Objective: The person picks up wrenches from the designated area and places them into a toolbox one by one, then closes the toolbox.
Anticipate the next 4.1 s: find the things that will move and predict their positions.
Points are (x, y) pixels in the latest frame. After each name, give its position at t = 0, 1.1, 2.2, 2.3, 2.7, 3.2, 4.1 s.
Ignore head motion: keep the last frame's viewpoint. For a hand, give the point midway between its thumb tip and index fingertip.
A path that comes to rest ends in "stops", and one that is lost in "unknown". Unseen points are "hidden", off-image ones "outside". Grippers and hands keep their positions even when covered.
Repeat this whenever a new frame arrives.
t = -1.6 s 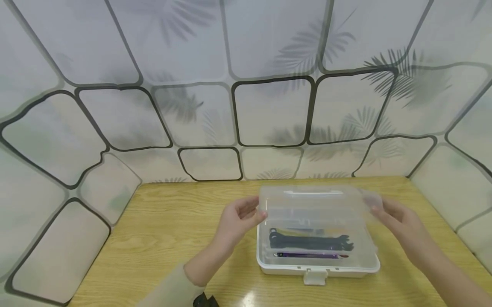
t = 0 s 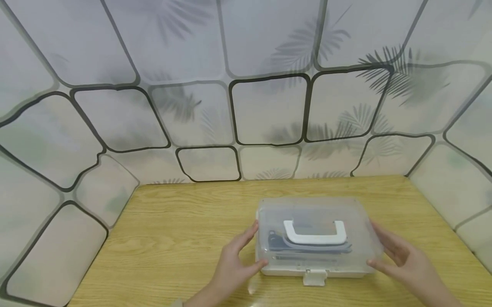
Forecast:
left hand: (262, 243) (263, 239) (280, 251) (283, 253) (295, 256) (306, 254) (310, 251)
right hand: (370, 239) (365, 236) (354, 247) (350, 249) (334, 259) (329, 263) (326, 260)

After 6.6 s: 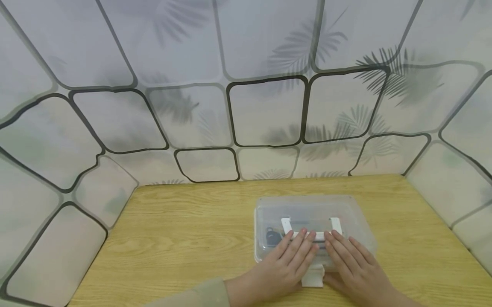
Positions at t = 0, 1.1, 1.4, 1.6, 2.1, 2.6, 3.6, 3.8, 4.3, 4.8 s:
left hand: (312, 264) (314, 269) (314, 268) (314, 264) (313, 259) (312, 253) stops

